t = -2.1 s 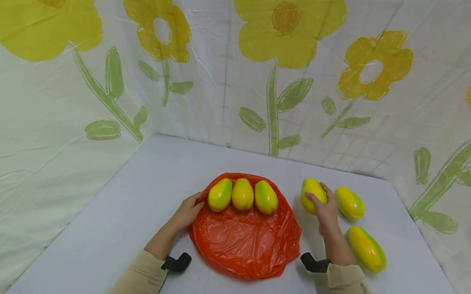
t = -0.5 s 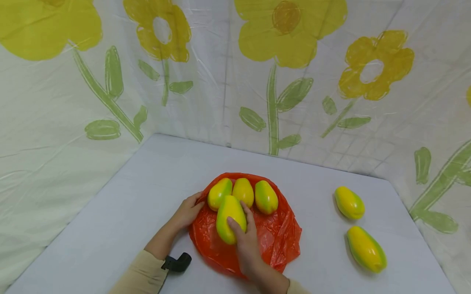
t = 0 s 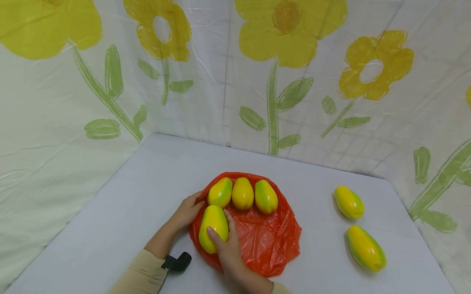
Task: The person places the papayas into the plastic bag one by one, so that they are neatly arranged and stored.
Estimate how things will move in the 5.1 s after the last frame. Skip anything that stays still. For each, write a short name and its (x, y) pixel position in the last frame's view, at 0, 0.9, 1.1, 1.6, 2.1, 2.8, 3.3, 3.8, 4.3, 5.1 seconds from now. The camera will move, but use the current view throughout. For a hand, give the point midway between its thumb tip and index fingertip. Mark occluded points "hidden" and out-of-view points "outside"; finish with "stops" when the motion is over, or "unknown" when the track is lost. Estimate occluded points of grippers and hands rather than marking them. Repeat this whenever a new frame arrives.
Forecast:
right hand: (213, 217) (207, 218) (206, 219) (207, 218) (208, 219) (213, 220) (241, 216) (286, 217) (344, 219) (383, 233)

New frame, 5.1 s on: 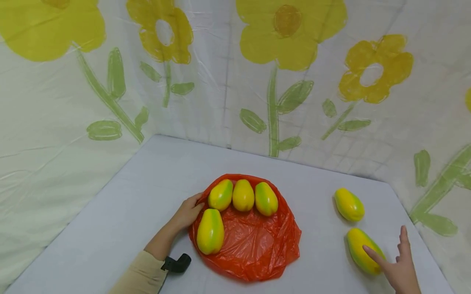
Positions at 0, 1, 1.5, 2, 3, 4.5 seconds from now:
yellow-green papaya: (366, 251) (364, 250) (364, 250) (364, 250) (382, 245) (273, 222)
right hand: (384, 236) (366, 236) (357, 238) (358, 237) (381, 236) (271, 213)

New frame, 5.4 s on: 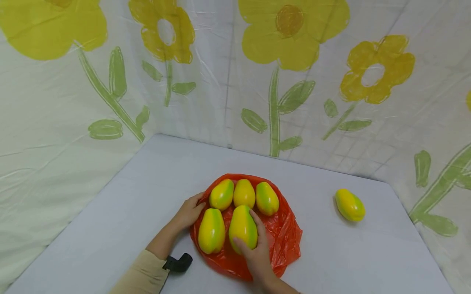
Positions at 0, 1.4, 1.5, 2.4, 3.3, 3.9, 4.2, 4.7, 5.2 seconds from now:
yellow-green papaya: (243, 229) (236, 236) stops
right hand: (239, 221) (230, 228) (230, 228) (237, 223) (286, 206) (324, 196) (340, 193) (350, 191) (347, 194)

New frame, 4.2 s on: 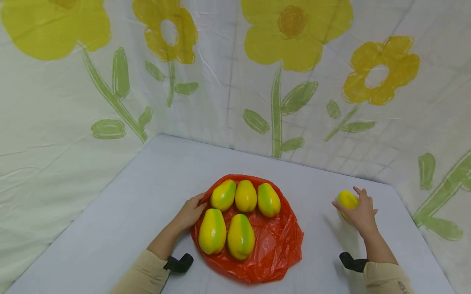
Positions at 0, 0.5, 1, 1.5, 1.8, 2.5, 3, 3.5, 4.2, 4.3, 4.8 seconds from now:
yellow-green papaya: (351, 204) (351, 204) (352, 206) (348, 206) (348, 206) (350, 207) (354, 205) (350, 203) (330, 205) (328, 206) (314, 208)
right hand: (342, 195) (352, 193) (349, 196) (342, 196) (342, 196) (345, 197) (350, 194) (345, 192) (323, 195) (322, 195) (308, 197)

